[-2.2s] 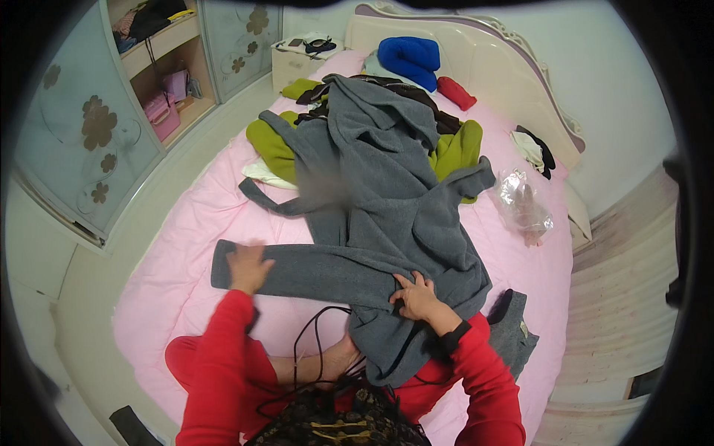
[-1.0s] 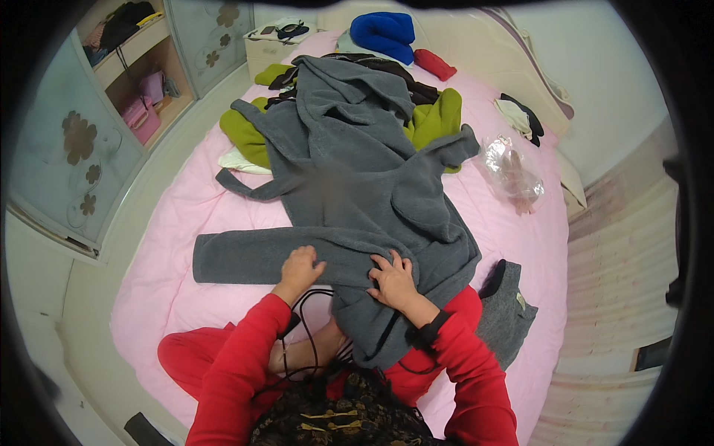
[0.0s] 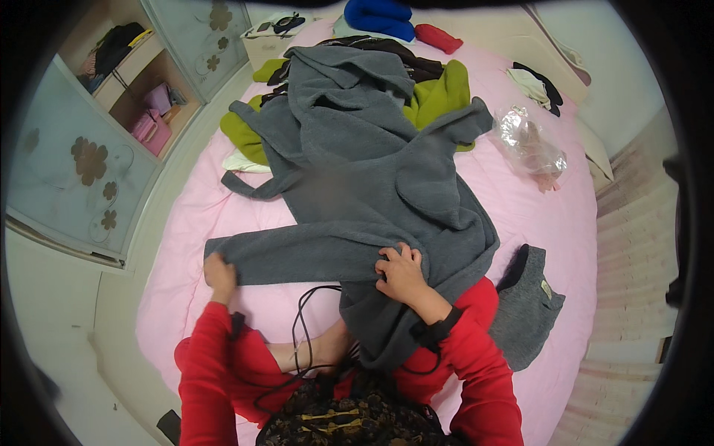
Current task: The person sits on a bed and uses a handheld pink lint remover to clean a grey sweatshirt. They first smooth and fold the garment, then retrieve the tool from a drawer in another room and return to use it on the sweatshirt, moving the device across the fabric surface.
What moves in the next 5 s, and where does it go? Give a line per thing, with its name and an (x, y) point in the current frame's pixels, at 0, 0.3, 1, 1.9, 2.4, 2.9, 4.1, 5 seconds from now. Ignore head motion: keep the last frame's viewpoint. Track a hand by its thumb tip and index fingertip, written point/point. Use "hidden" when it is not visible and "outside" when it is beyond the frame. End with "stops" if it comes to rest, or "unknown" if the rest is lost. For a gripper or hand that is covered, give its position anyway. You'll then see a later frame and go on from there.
left hand: (231, 265)/(225, 258) (346, 264)/(355, 238) (329, 282)/(337, 257) (370, 249)/(365, 243) (341, 293)/(335, 297) (348, 291)/(340, 289) (350, 291)/(352, 295) (140, 305)/(132, 284)
right hand: (380, 283)/(380, 275) (382, 284)/(381, 276) (382, 282)/(380, 273) (385, 252)/(384, 242) (387, 247)/(386, 239) (387, 248)/(387, 241) (370, 292)/(371, 288) (419, 347)/(393, 317)

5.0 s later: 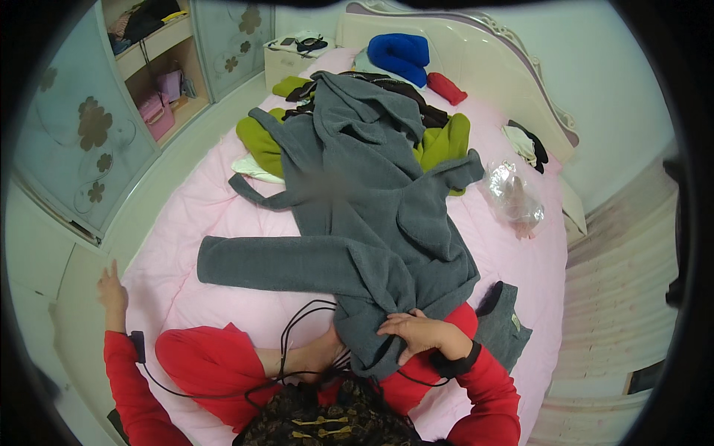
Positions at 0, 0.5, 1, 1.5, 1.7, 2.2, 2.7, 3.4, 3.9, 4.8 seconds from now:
grey fleece coat: (368, 212) (374, 216) (348, 197) hidden hidden (223, 220) (361, 207) (345, 210) (299, 244) (294, 244)
left hand: (120, 287)/(116, 262) (318, 288)/(331, 262) (198, 192)/(209, 182) unknown
right hand: (402, 361)/(379, 333) (427, 313)/(420, 299) (477, 219)/(475, 213) unknown

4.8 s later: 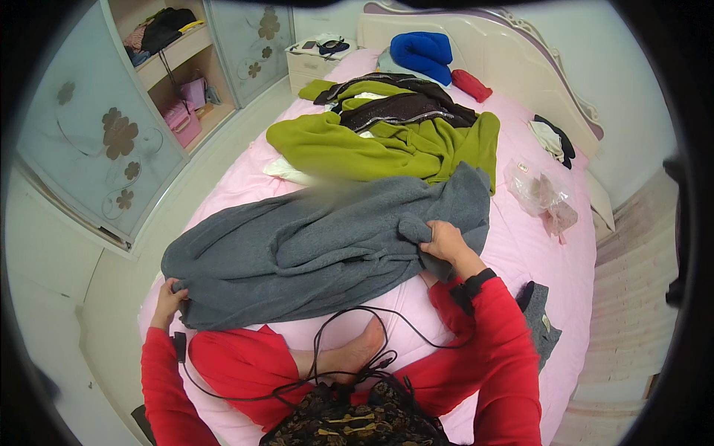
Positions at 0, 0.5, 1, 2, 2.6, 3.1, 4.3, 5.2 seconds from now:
grey fleece coat: (329, 248) (350, 237) (333, 242) (316, 269) (314, 268) (310, 263) (331, 261) (323, 245)
left hand: (186, 292)/(182, 285) (128, 262)/(127, 261) (137, 278)/(137, 275) (252, 380)/(246, 358) (179, 235)/(176, 223) (193, 288)/(188, 289) (182, 330)/(176, 322) unknown
right hand: (422, 246)/(427, 230) (572, 207)/(578, 209) (414, 254)/(419, 230) (482, 260)/(475, 247) (482, 265)/(478, 252) (478, 263)/(475, 252) (470, 281)/(474, 255) unknown

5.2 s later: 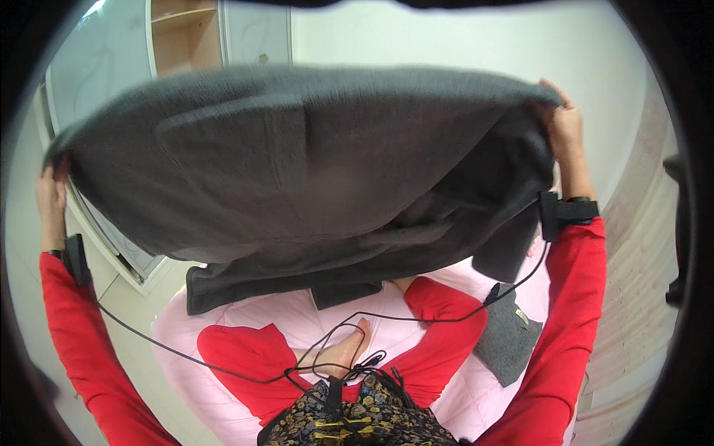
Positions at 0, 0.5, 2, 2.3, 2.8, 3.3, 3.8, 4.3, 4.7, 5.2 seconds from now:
grey fleece coat: (318, 178) (319, 229) (327, 260) (318, 260) (307, 256) (312, 256) (312, 255) (307, 235) (305, 248) (318, 257)
right hand: (547, 97)/(539, 81) (569, 67)/(565, 54) (417, 270)/(412, 267) (421, 323)/(408, 312) (427, 285)/(422, 284) (440, 294)/(434, 274) (439, 284)/(431, 271) (482, 205)/(474, 191) (516, 229)/(513, 230) (478, 266)/(481, 269)

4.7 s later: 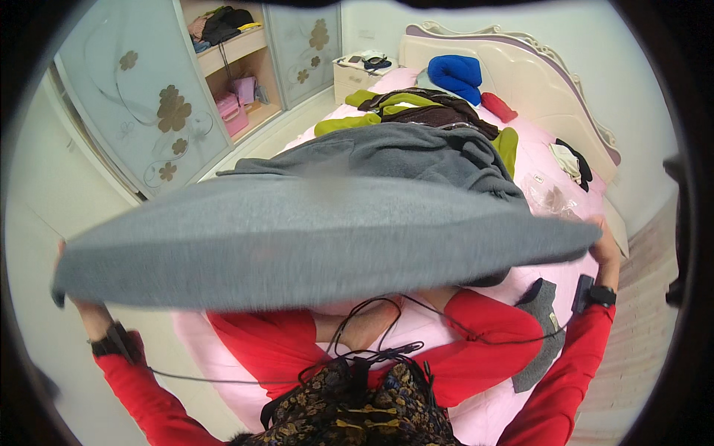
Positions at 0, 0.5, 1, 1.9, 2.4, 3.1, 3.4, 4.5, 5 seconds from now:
grey fleece coat: (351, 217) (359, 215) (355, 206) (368, 212) (363, 212) (336, 211) (344, 218) (373, 215) (378, 213)
left hand: (60, 257)/(66, 235) (110, 273)/(114, 268) (216, 234)/(213, 236) (359, 238)/(358, 232) (214, 237)/(212, 236) (285, 277)/(297, 256) (191, 291)/(189, 280) (292, 256)/(302, 235) (227, 254)/(224, 238)
right hand: (583, 230)/(578, 230) (535, 259)/(536, 262) (482, 197)/(483, 182) unknown

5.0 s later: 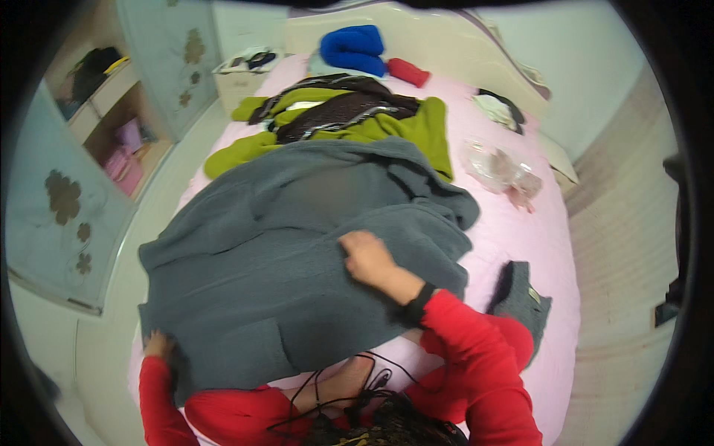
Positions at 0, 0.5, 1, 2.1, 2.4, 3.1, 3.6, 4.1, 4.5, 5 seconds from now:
grey fleece coat: (307, 251) (294, 254) (296, 253) (309, 253) (322, 252) (326, 252) (308, 257) (291, 264) (297, 261) (286, 266)
left hand: (174, 346)/(163, 329) (216, 304)/(203, 283) (270, 260)/(264, 233) (200, 312)/(186, 293) (252, 297)/(243, 270) (202, 315)/(181, 302) (289, 308)/(281, 281) (221, 307)/(217, 302) (253, 294)/(251, 293) (242, 314)/(245, 311)
right hand: (349, 257)/(342, 240) (359, 269)/(364, 232) unknown

